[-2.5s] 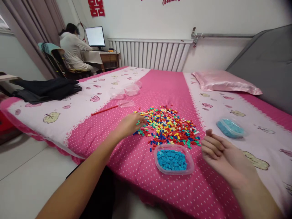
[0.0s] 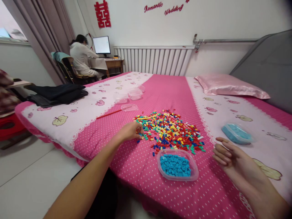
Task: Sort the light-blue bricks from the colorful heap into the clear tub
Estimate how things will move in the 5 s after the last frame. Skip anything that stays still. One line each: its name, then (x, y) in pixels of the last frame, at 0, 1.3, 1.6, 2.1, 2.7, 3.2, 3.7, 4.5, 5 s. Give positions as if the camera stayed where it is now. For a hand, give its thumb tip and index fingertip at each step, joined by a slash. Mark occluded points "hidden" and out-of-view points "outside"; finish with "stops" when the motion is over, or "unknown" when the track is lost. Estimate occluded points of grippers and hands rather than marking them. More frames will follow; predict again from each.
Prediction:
handful of light-blue bricks: hidden hidden hidden hidden hidden hidden (214, 151) (218, 156) (222, 160)
left hand: (142, 138)/(141, 134) (204, 161)/(202, 146) (154, 121)/(156, 120) (151, 124)/(153, 125) (149, 126)/(154, 123) (154, 129)/(155, 131) (154, 125)/(155, 126) (212, 149)/(208, 153) (208, 146)/(219, 149)
right hand: (219, 141)/(218, 140) (199, 145)/(198, 143) (208, 145)/(217, 149) (218, 141)/(224, 145) (217, 140)/(219, 145) (214, 140)/(217, 144) (215, 140)/(214, 140) (217, 140)/(198, 131) (217, 142)/(225, 148)

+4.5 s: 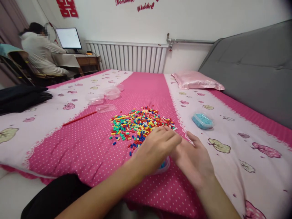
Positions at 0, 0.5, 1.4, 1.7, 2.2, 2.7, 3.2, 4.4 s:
handful of light-blue bricks: (184, 147) (186, 150) hidden hidden (189, 149) (190, 148) (193, 143) (183, 140)
left hand: (175, 142)/(174, 146) (172, 140)/(182, 141) (137, 127)/(140, 125) (139, 128)/(140, 127) (139, 128)/(141, 129) (141, 129)/(141, 130) (145, 123)/(146, 125) (181, 133)/(185, 132)
right hand: (182, 132)/(168, 126) (182, 134)/(187, 138) (182, 132)/(183, 135) (182, 133)/(183, 135) (181, 132)/(182, 135) (181, 132)/(182, 135) (184, 129)/(183, 132) (183, 132)/(187, 130)

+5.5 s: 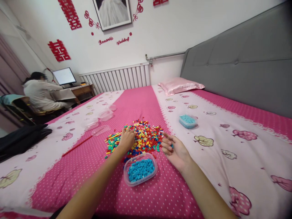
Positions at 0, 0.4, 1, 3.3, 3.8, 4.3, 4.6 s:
left hand: (137, 139)/(135, 136) (136, 139)/(135, 138) (136, 139)/(135, 137) (140, 160)/(135, 164) (138, 165)/(136, 164) (141, 160)/(139, 158) (135, 162)/(135, 160)

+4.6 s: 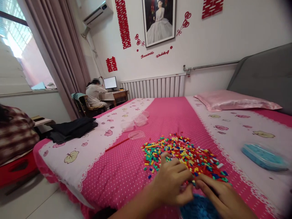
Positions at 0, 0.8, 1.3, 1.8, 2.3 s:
left hand: (191, 186)/(189, 182) (191, 173)/(198, 166) (197, 179)/(197, 180) (193, 181)/(190, 178) (202, 182)/(199, 177)
right hand: (196, 179)/(192, 187) (199, 171)/(194, 165) (194, 175)/(188, 171) (199, 170)/(198, 175) (190, 178)/(181, 174)

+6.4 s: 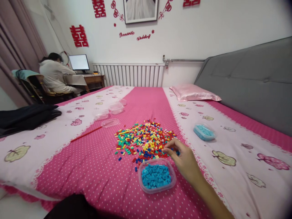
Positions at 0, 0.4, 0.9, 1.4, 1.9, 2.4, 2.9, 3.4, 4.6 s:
handful of light-blue bricks: (178, 153) (176, 156) (175, 160) (171, 161) (166, 162) (162, 163) (169, 153) (161, 160) (167, 159)
right hand: (163, 147)/(165, 150) (159, 155)/(159, 154) (158, 161)/(160, 162) (154, 161)/(154, 165) (166, 147)/(157, 153) (165, 151)/(154, 148) (164, 153)/(163, 154) (152, 161)/(157, 164) (156, 160)/(151, 149)

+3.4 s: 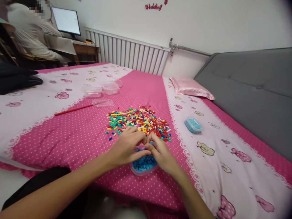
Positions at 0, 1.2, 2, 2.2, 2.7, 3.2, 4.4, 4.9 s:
clear tub of light-blue bricks: (145, 162) (145, 162) (145, 162) (145, 162) (145, 162) (145, 162) (169, 150) (156, 155)
handful of light-blue bricks: (152, 144) (158, 144) (162, 138) (164, 137) (167, 133) hidden hidden hidden
left hand: (152, 152)/(143, 147) (148, 145)/(147, 143) (147, 145)/(150, 139) (150, 149)/(148, 145) (146, 148)/(143, 145) (128, 123)/(126, 126) (145, 158)/(152, 141) (140, 144)/(146, 135)
right hand: (143, 144)/(147, 147) (147, 143)/(143, 133) (150, 138)/(147, 130) (145, 145)/(142, 136) (165, 132)/(160, 126) (150, 139)/(153, 145) (166, 159)/(164, 139) (178, 140)/(180, 126)

